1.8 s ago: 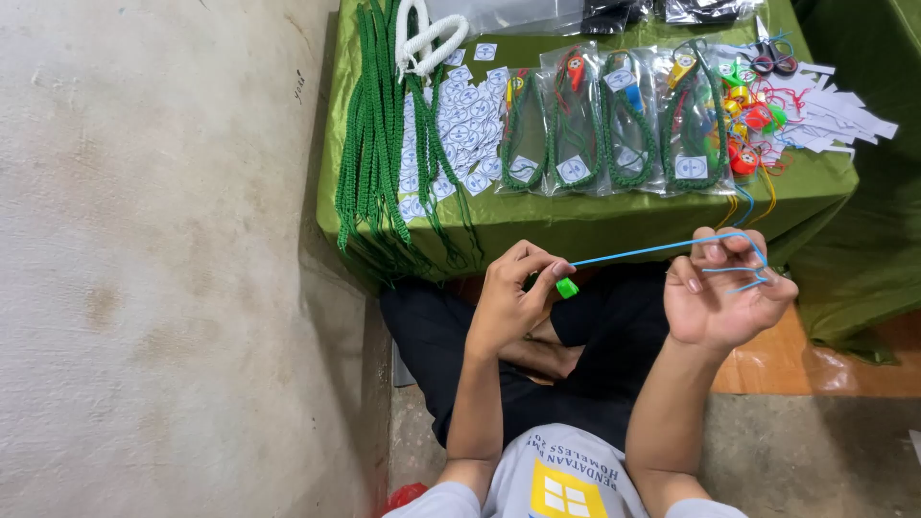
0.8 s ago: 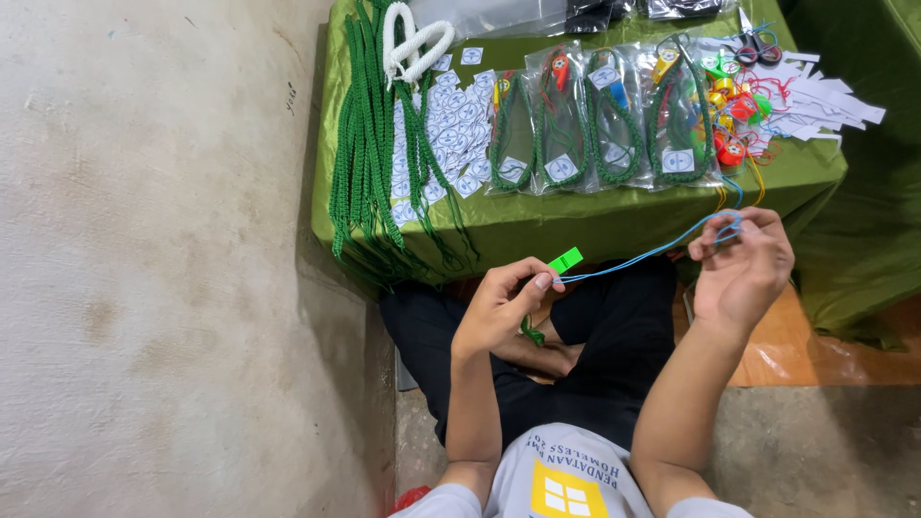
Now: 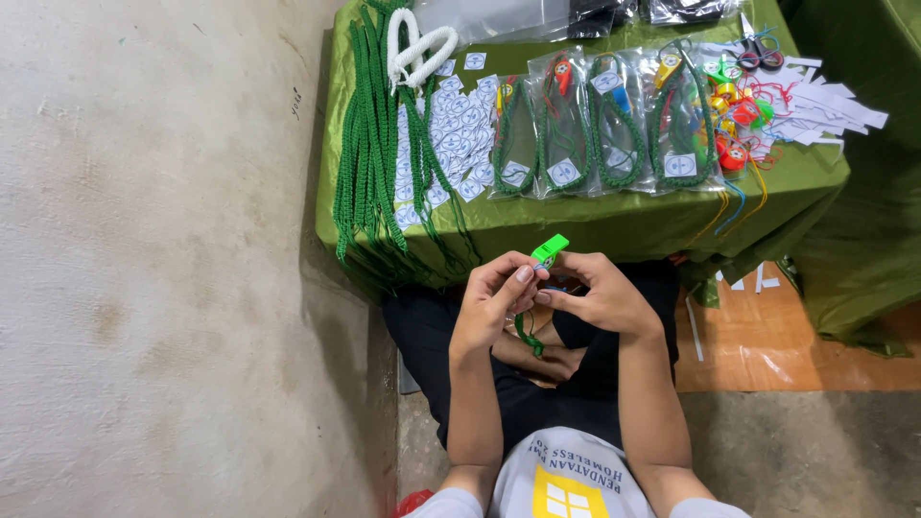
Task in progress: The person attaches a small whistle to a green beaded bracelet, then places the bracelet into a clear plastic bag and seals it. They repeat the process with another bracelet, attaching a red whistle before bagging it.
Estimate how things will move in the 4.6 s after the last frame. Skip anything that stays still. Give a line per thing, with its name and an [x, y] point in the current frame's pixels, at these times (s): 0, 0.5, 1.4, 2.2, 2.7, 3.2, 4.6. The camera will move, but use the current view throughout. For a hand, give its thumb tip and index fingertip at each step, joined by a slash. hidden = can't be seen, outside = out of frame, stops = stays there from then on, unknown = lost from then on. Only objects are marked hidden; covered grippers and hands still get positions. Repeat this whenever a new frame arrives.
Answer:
green whistle with blue string: [548, 250] [552, 260] [528, 234] [556, 273] [581, 297] [583, 304] [560, 274]
left hand: [526, 268]/[543, 275] [536, 277]/[548, 286] [532, 257]/[543, 245] [555, 293]/[553, 295] [561, 315]/[551, 319] [567, 318]/[559, 322] [553, 286]/[561, 283]
right hand: [542, 300]/[536, 281] [580, 267]/[573, 271] [539, 270]/[535, 274] [571, 273]/[565, 273] [570, 302]/[563, 299] [575, 308]/[573, 307] [563, 277]/[567, 283]

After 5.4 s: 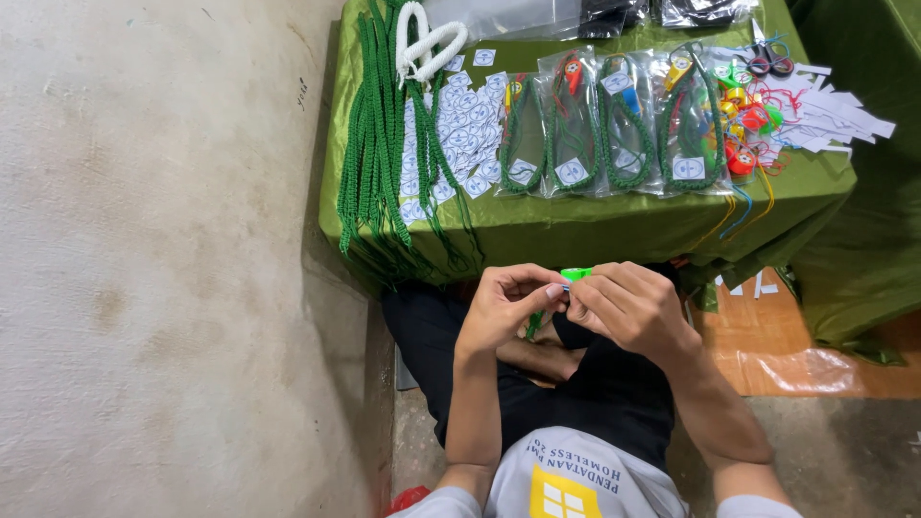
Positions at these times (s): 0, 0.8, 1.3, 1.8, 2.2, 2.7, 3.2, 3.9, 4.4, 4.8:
green whistle with blue string: [576, 273] [588, 269] [578, 262] [572, 259] [575, 267] [568, 268] [562, 265] [556, 277] [565, 300] [552, 296]
green braided bracelet cord: [534, 324] [549, 296] [540, 302] [533, 302] [529, 307] hidden hidden hidden hidden hidden
left hand: [556, 289]/[561, 283] [573, 294]/[576, 277] [571, 295]/[562, 270] [567, 294]/[551, 280] [561, 296]/[547, 292] [561, 301]/[546, 299] [555, 297]/[537, 306] [553, 293]/[560, 265] [574, 305]/[569, 295] [569, 294]/[562, 292]
right hand: [573, 283]/[580, 290] [585, 292]/[592, 296] [580, 291]/[587, 291] [581, 290]/[578, 287] [579, 291]/[579, 290] [574, 296]/[587, 295] [573, 294]/[576, 293] [587, 276]/[594, 284] [590, 258]/[601, 259] [581, 262]/[592, 241]

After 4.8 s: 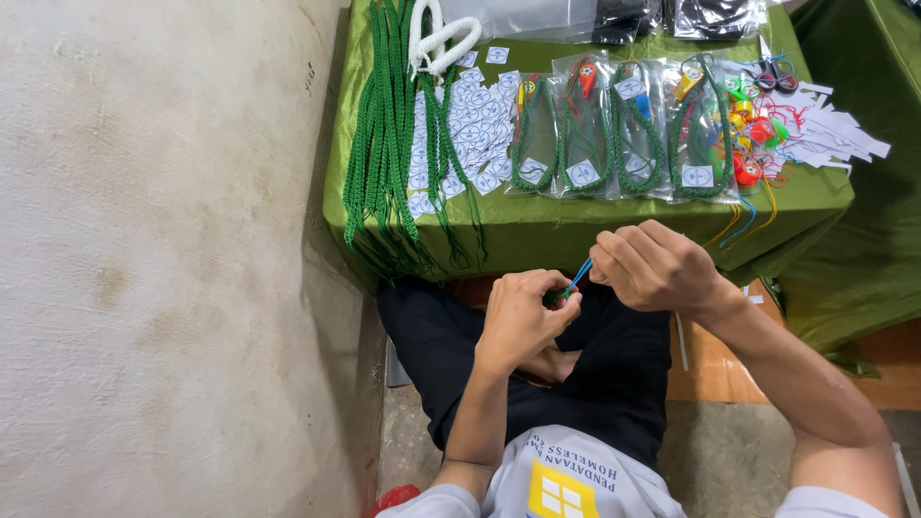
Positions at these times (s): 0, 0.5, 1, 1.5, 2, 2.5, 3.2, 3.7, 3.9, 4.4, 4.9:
green whistle with blue string: [561, 298] [588, 295] [566, 263] [566, 259] [571, 260] [621, 242] [625, 250] [573, 293] [558, 296] [538, 323] hidden
green braided bracelet cord: hidden hidden hidden hidden hidden [521, 273] [452, 228] [451, 238] [465, 253] [476, 274] [475, 279]
left hand: [577, 296]/[569, 294] [578, 276]/[586, 281] [544, 247]/[561, 252] [520, 235]/[536, 243] [541, 239]/[554, 246] [531, 281]/[525, 287] [438, 261]/[460, 238] [427, 241]/[438, 206] [424, 240]/[441, 208] [420, 240]/[444, 222] [405, 242]/[427, 235]
right hand: [595, 264]/[606, 244] [584, 227]/[588, 221] [563, 268]/[563, 249] [550, 260]/[550, 243] [558, 263]/[558, 244] [609, 246]/[614, 225] [620, 255]/[617, 234] [576, 300]/[561, 287] [564, 300]/[547, 284] [527, 314]/[512, 297] [503, 327]/[484, 307]

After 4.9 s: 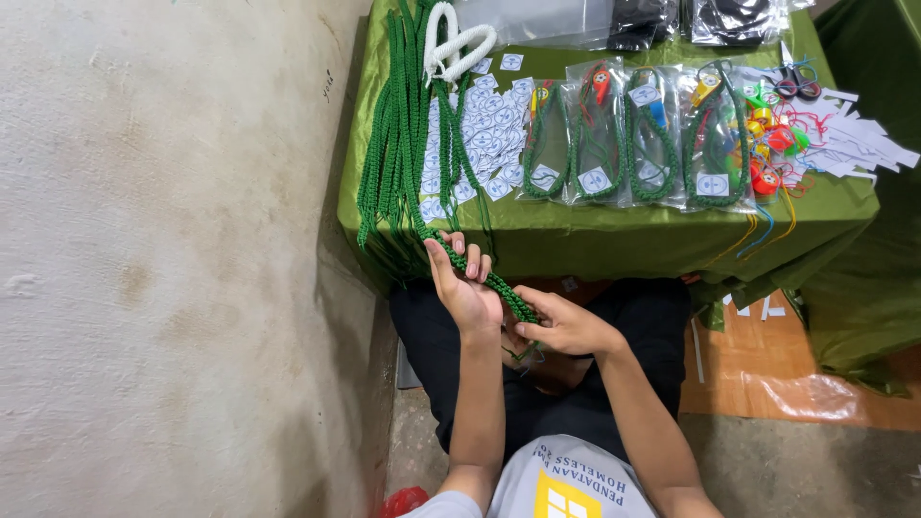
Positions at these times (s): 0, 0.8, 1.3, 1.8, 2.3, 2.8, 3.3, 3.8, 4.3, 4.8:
green whistle with blue string: hidden hidden [770, 193] [783, 189] [774, 185] [771, 190] [778, 193] [784, 194] [691, 300] [594, 311]
green braided bracelet cord: [489, 281] [528, 237] [885, 44] [865, 48] [837, 54] [830, 61] [846, 60] [897, 84] [767, 207] [674, 223]
clear plastic bag: hidden hidden hidden outside outside [537, 1] [525, 11] [506, 130] [543, 229] [566, 302]
left hand: [421, 243]/[443, 236] [464, 211]/[477, 188] [505, 175]/[515, 168] [539, 59]/[540, 54] [537, 39]/[532, 23] [524, 32]/[536, 29] [523, 18]/outside [496, 124]/[504, 63] [528, 252]/[530, 171] [554, 331]/[561, 249]
right hand: [517, 328]/[498, 308] [565, 273]/[550, 255] [846, 96]/[835, 93] [841, 110]/[830, 102] [820, 114]/[808, 103] [814, 121]/[804, 109] [826, 120]/[815, 108] [864, 120]/[852, 113] [730, 254]/[744, 217] [637, 244]/[636, 256]

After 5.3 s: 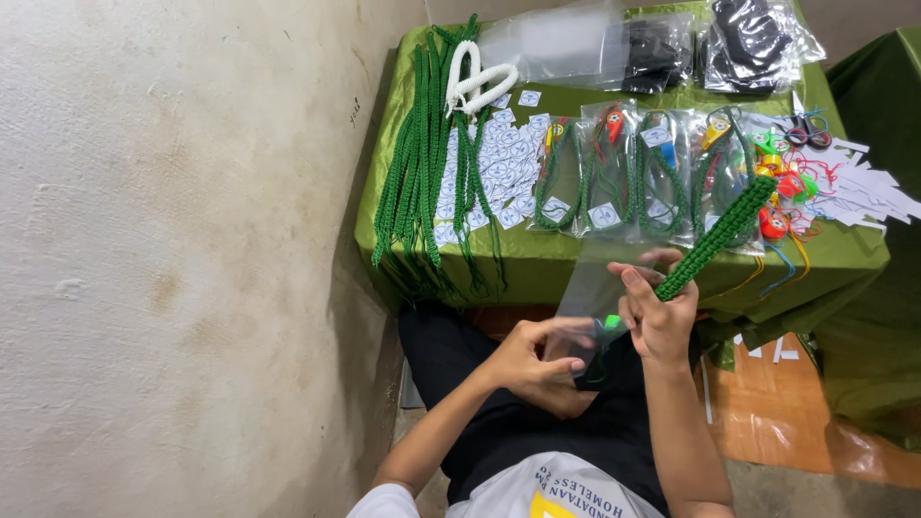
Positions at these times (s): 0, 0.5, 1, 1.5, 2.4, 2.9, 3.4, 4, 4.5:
green whistle with blue string: [613, 324] [634, 318] [633, 310] [657, 320] [585, 410] [592, 401] [618, 383] [650, 360] [655, 351]
green braided bracelet cord: [711, 242] [732, 248] [751, 235] [754, 234] [603, 331] [638, 326] [616, 334] [741, 301] [750, 291]
clear plastic bag: [596, 311] [586, 323] [584, 305] [595, 300] [545, 351] [557, 357] [547, 363] [604, 340] [589, 330]
left hand: [580, 364]/[590, 319] [562, 378]/[564, 371] [568, 373]/[573, 349] [572, 365]/[586, 360] [573, 365]/[579, 374] [574, 384]/[582, 402] [575, 385]/[585, 403] [559, 412]/[566, 429] [546, 403]/[558, 394]
right hand: [630, 268]/[652, 264] [644, 265]/[642, 261] [667, 251]/[661, 248] [671, 261]/[676, 237] [579, 353]/[573, 379] [597, 354]/[580, 347] [581, 361]/[563, 360] [679, 312]/[664, 310] [692, 300]/[669, 295]

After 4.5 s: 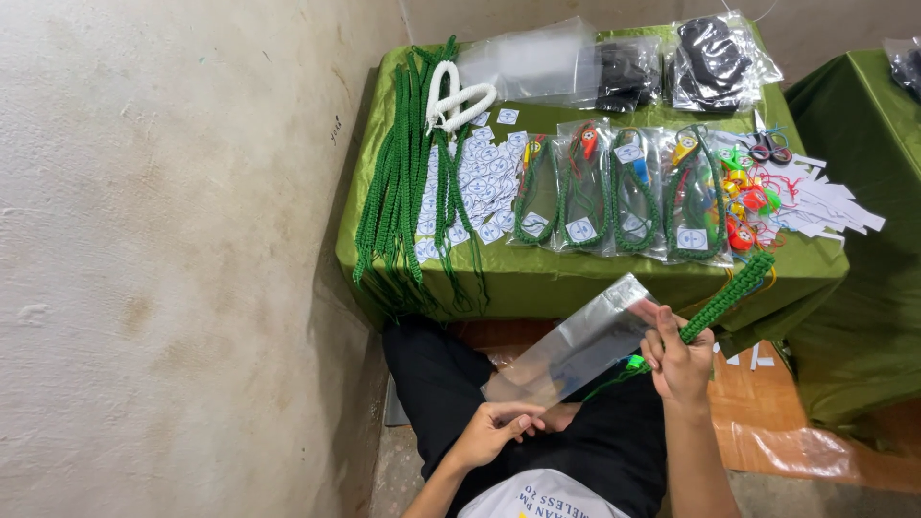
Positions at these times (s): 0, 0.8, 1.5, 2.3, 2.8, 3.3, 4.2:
green whistle with blue string: [635, 364] [628, 371] [646, 377] [622, 395] [608, 406] [634, 391] [625, 365]
green braided bracelet cord: [722, 302] [726, 305] [731, 307] [559, 391] [586, 357] [617, 333] [614, 283]
clear plastic bag: [570, 345] [567, 339] [589, 345] [542, 371] [518, 381] [524, 379] [560, 347]
left hand: [530, 419]/[542, 411] [491, 362]/[513, 347] [515, 372]/[513, 358] [536, 384]/[537, 366] [473, 344]/[471, 329] [444, 346]/[447, 331] [548, 320]/[552, 320]
right hand: [668, 312]/[646, 309] [664, 318]/[642, 312] [676, 324]/[658, 313] [569, 387]/[544, 362] [570, 383]/[573, 387] [596, 365]/[596, 364] [590, 327]/[590, 321]

